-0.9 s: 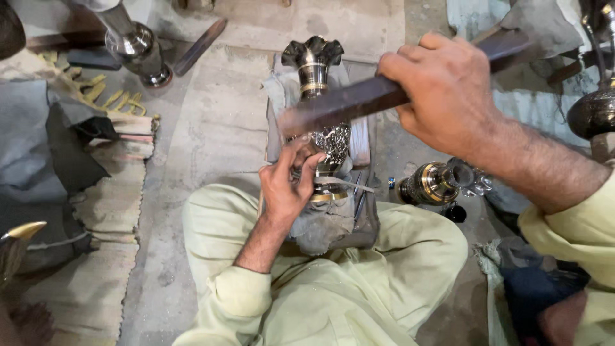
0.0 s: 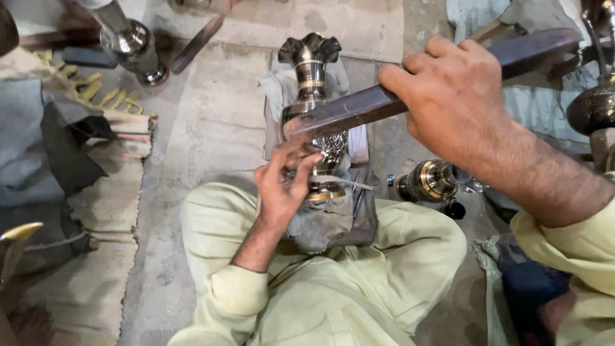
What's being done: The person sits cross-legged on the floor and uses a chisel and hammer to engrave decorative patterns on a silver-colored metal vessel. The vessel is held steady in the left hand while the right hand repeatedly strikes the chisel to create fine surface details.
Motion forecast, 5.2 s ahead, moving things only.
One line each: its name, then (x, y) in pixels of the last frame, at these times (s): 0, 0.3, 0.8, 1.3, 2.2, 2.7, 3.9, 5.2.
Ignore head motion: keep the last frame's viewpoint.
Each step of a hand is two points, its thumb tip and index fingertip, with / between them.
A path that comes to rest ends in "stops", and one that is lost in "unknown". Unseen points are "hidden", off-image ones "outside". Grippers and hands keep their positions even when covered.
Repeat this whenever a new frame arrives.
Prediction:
dark wooden hammer stick: (430, 83) (422, 104) (433, 110) (433, 113) (435, 110) (429, 140) (439, 143) (443, 155)
small engraving chisel: (296, 157) (315, 140) (329, 139) (325, 141) (329, 143) (336, 139) (348, 145) (348, 152)
left hand: (313, 154)/(302, 142) (324, 153)/(322, 132) (331, 152)/(327, 127) (326, 153)/(326, 134) (330, 156)/(327, 133) (336, 157)/(337, 129) (345, 160)/(347, 138) (341, 166)/(343, 146)
right hand: (412, 98)/(395, 82) (422, 115)/(415, 92) (439, 116)/(436, 100) (433, 122)/(432, 107) (433, 121)/(443, 98) (417, 153)/(430, 140) (429, 144)/(437, 132) (435, 161)/(443, 139)

